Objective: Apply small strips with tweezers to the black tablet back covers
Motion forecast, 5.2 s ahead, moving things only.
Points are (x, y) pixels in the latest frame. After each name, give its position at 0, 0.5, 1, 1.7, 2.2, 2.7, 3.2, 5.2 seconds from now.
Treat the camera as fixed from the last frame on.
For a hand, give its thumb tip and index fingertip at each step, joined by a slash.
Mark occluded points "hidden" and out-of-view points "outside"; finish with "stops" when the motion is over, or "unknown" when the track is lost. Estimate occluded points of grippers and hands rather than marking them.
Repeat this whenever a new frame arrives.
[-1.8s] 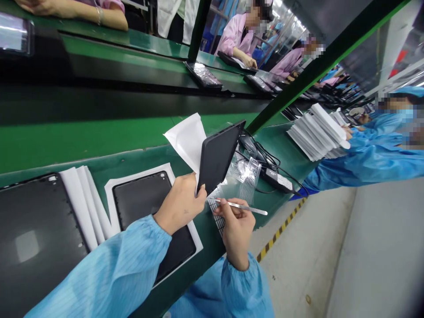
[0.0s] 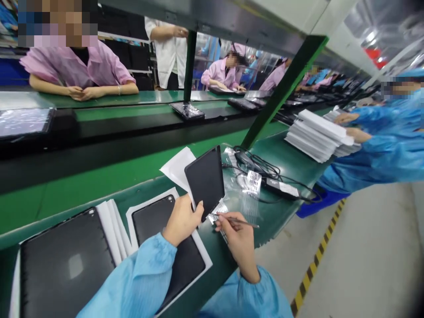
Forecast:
black tablet back cover with white sheet: (205, 180) (200, 188) (198, 241) (206, 243) stops
black tablet back cover with white sheet: (65, 263) (65, 263) (65, 263) (65, 263) (96, 240) (132, 213) (208, 191) (222, 193)
metal tweezers: (238, 221) (258, 224) (256, 221) (244, 221) (260, 219) (247, 222) (242, 226) (258, 227)
left hand: (202, 203)/(204, 201) (184, 197)/(179, 191) (159, 240)/(148, 233) (21, 310)/outside unknown
right hand: (221, 218)/(221, 218) (241, 214)/(240, 216) (240, 214)/(240, 215) (235, 216)/(234, 216) (253, 218)/(250, 219) (234, 223)/(235, 224) (228, 230)/(230, 234) (238, 219)/(244, 223)

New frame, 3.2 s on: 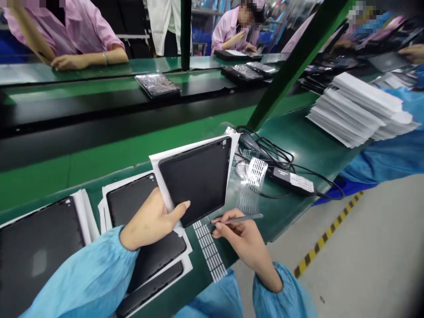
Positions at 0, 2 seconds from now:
black tablet back cover with white sheet: (197, 179) (213, 183)
metal tweezers: (237, 219) (255, 222)
left hand: (191, 201)/(196, 181) (195, 213)/(196, 220)
right hand: (219, 222)/(223, 226) (233, 210)/(240, 215)

